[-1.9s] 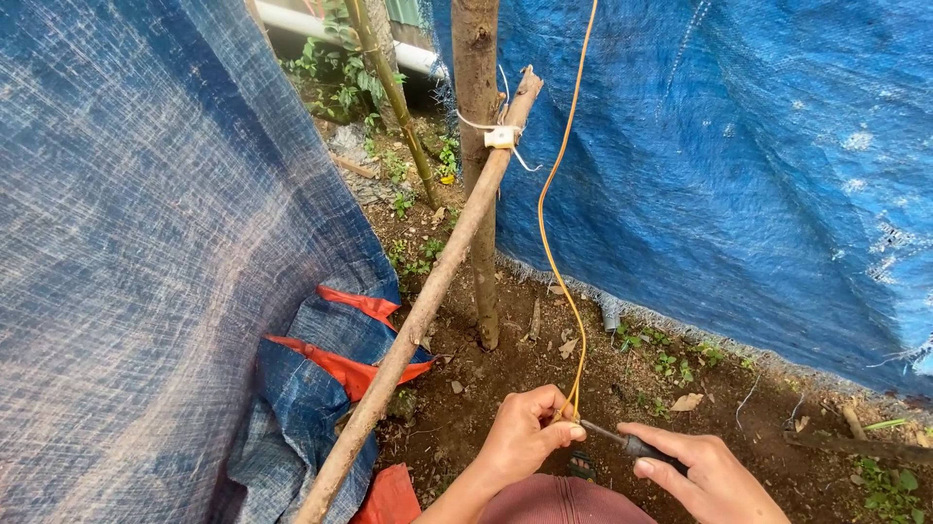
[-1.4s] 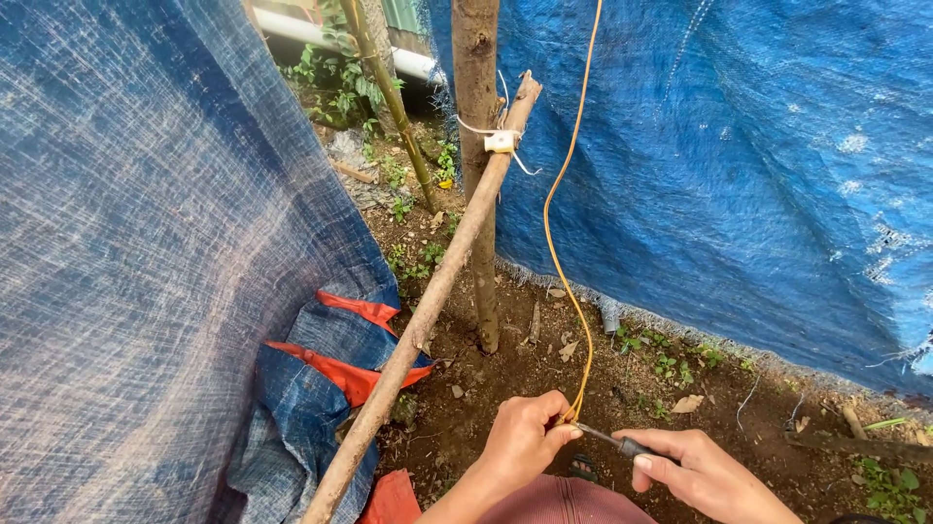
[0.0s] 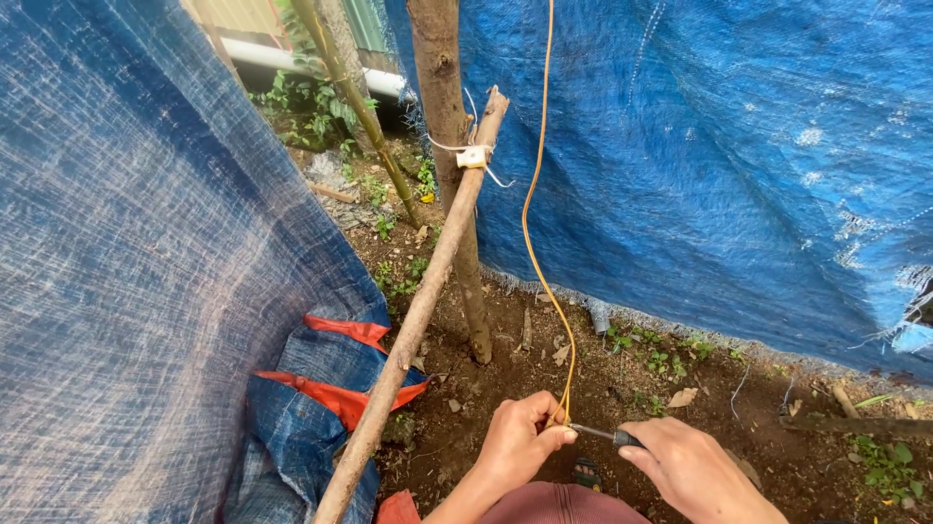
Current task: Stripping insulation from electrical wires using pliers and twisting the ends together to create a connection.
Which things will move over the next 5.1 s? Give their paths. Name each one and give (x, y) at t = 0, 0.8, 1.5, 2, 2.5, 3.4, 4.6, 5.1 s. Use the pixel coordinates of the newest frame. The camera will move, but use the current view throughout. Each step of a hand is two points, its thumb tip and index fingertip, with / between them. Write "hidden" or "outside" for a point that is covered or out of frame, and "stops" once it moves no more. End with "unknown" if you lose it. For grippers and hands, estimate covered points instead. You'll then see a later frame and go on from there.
orange electrical wire: (526, 233) (530, 224) (540, 223) (542, 224) (546, 225) (544, 223) (546, 223) (552, 225)
black corded soldering iron: (621, 437) (625, 432) (604, 427) (603, 429) (604, 427) (624, 441) (584, 391) (596, 390)
left hand: (567, 437)/(561, 435) (561, 424)/(567, 399) (542, 411)/(550, 400) (545, 418)/(554, 406) (546, 418)/(554, 406) (548, 418)/(558, 405) (556, 442)/(566, 432) (564, 408)/(575, 436)
right hand: (630, 454)/(627, 437) (628, 449)/(630, 424) (605, 442)/(604, 419) (605, 447)/(604, 421) (603, 445)/(604, 410) (620, 439)/(618, 413) (551, 410)/(563, 418) (564, 402)/(565, 408)

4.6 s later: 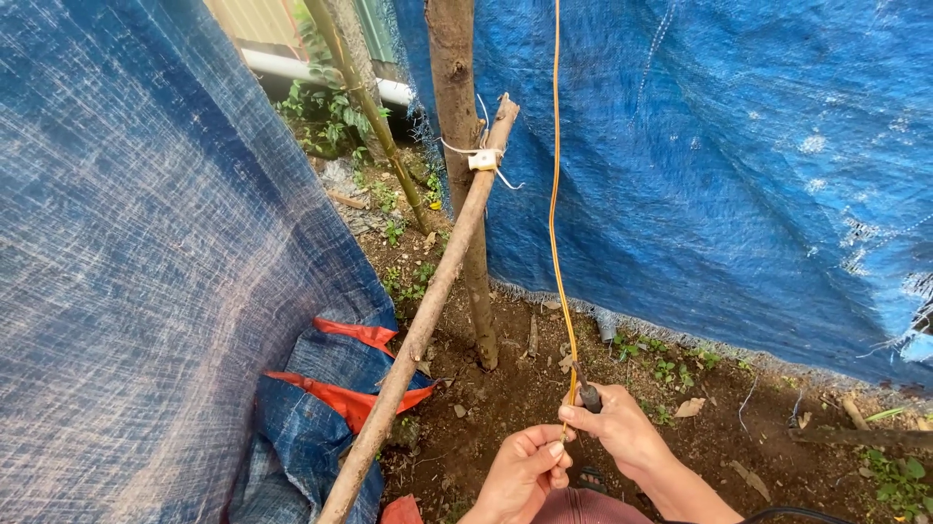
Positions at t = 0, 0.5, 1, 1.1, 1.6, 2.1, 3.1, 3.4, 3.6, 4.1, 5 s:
orange electrical wire: (553, 230) (560, 232) (648, 200) (582, 212) (611, 201) (570, 217) (558, 226) (554, 230) (563, 236) (547, 233) (563, 229)
black corded soldering iron: (589, 396) (601, 394) (673, 351) (640, 364) (660, 344) (641, 384) (652, 439) (667, 433) (673, 434) (670, 463) (676, 462)
left hand: (561, 446)/(571, 436) (569, 412)/(579, 439) (571, 439)/(581, 453) (576, 424)/(597, 412) (618, 462)/(616, 472) (571, 427)/(581, 417) (611, 400)/(608, 403) (616, 425)/(613, 429) (623, 430)/(632, 416) (633, 419)/(623, 425) (631, 415)/(632, 422)
right hand: (556, 414)/(568, 422) (569, 406)/(570, 411) (636, 358)/(635, 362) (603, 373)/(605, 377) (622, 347)/(617, 336) (607, 386)/(595, 390) (615, 435)/(613, 441) (633, 440)/(631, 448) (643, 443)/(643, 450) (637, 442)/(639, 435) (641, 442)/(641, 438)

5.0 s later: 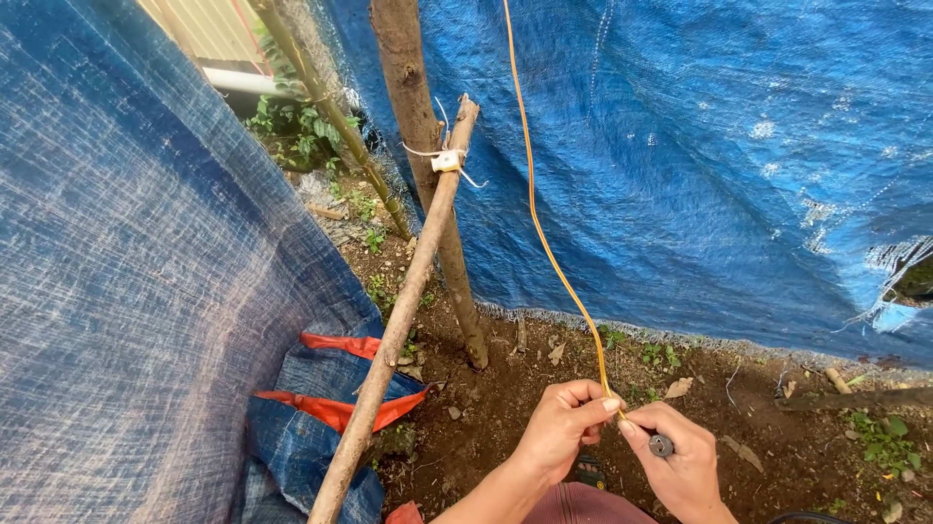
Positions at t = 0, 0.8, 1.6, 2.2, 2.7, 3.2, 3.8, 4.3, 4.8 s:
orange electrical wire: (536, 224) (528, 205) (537, 221) (542, 215) (521, 200) (483, 53) (483, 53) hidden hidden
black corded soldering iron: (660, 445) (668, 426) (665, 398) (665, 384) (618, 374) outside outside outside outside
left hand: (613, 403)/(614, 410) (595, 379)/(609, 381) (620, 379)/(640, 370) (565, 378)/(552, 350) (536, 341)/(544, 346) (569, 401)/(581, 396) outside outside outside
right hand: (626, 429)/(625, 425) (633, 418)/(629, 410) (634, 399)/(626, 391) (636, 388)/(629, 383) (594, 378)/(589, 369) outside outside outside outside

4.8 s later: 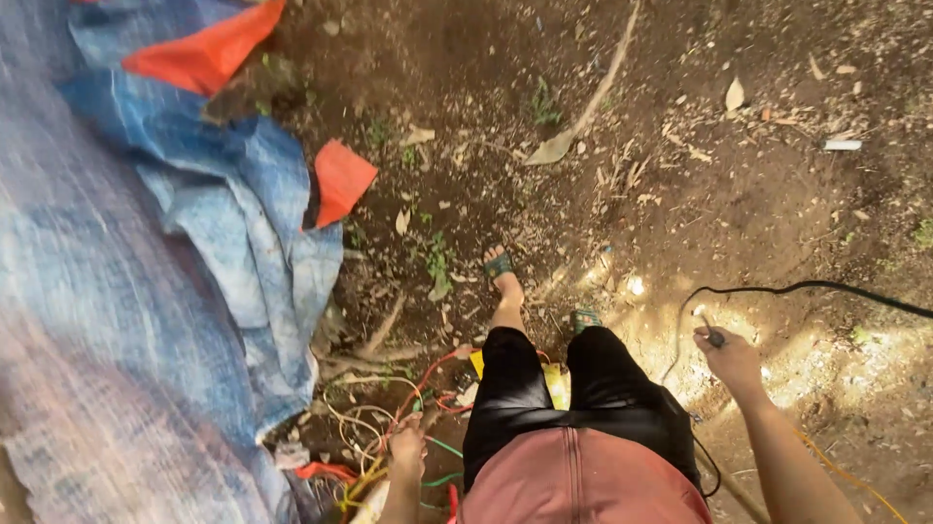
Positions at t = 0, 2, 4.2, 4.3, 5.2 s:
black corded soldering iron: (714, 336) (571, 266) hidden hidden hidden
red-handled pliers: hidden (473, 401) (609, 129) (590, 57) hidden
left hand: (413, 415)/(417, 408) (479, 392)/(483, 393) (557, 181)/(575, 170) (521, 124)/(543, 115) unknown
right hand: (697, 337)/(698, 333) (560, 272)/(568, 274) unknown

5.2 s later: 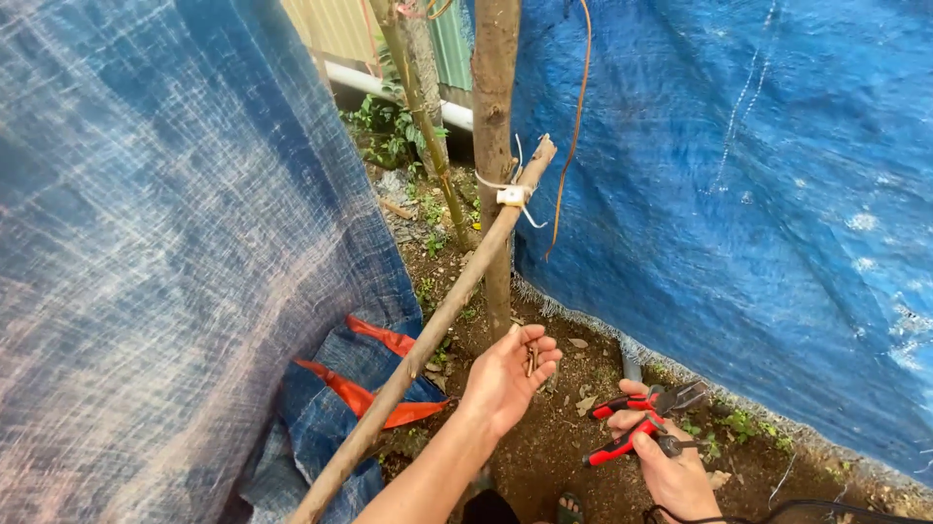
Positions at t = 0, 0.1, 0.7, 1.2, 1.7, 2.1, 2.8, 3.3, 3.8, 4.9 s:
black corded soldering iron: (669, 445) (667, 421) (621, 333) (627, 327) (642, 339) (603, 319) (528, 181) (523, 189) (517, 188) (511, 187)
red-handled pliers: (650, 413) (650, 387) (601, 309) (609, 304) (616, 324) (556, 351) (545, 365) (548, 362) (552, 363) (605, 328)
short wire offcut: (532, 358) (542, 344) (465, 238) hidden hidden hidden hidden hidden hidden hidden
left hand: (515, 328)/(538, 330) (532, 316)/(549, 316) (466, 221)/(472, 212) (530, 235)/(540, 237) (595, 274)/(606, 280) (552, 332)/(556, 340) (542, 349)/(547, 352) (547, 348)/(550, 354) (551, 348)/(555, 355) (591, 302)/(596, 292)
right hand: (639, 433)/(621, 429) (637, 406)/(620, 411) (591, 324)/(581, 332) (600, 318)/(590, 326) (610, 330)/(604, 332) (581, 321)/(586, 321) (546, 174)/(545, 171) (543, 181)/(537, 174) (533, 199)/(518, 174) (595, 359)/(613, 333)

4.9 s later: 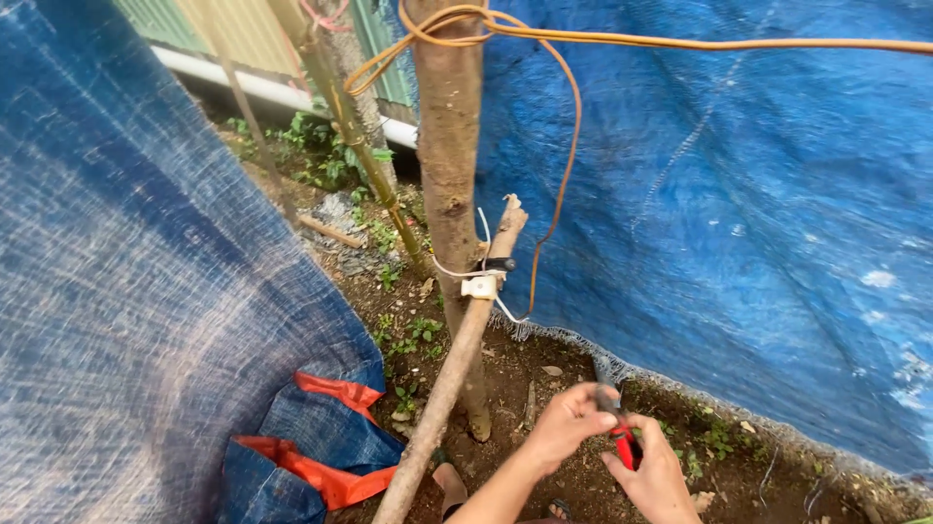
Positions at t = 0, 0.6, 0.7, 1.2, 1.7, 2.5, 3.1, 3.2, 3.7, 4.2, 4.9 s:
orange electrical wire: (574, 143) (577, 138) (612, 145) outside (811, 292) outside outside outside (923, 304) outside outside
red-handled pliers: (621, 432) (673, 478) (691, 480) (750, 493) (710, 478) (703, 472) (688, 501) (688, 500) (673, 506) outside outside
left hand: (607, 414)/(610, 394) (562, 304)/(567, 301) (602, 318)/(609, 317) (708, 440)/(721, 448) (646, 445)/(646, 421) (693, 492)/(666, 497) (672, 496)/(653, 519) (665, 494)/(650, 517) (646, 506)/(645, 509) (649, 520)/outside outside
right hand: (608, 461)/(627, 424) (662, 514)/(665, 498) (675, 516)/(666, 491) (703, 511)/(692, 490) (678, 520)/outside (674, 504)/(659, 464) outside/(667, 488) outside/(671, 486) outside/(665, 489) outside outside/(651, 492)

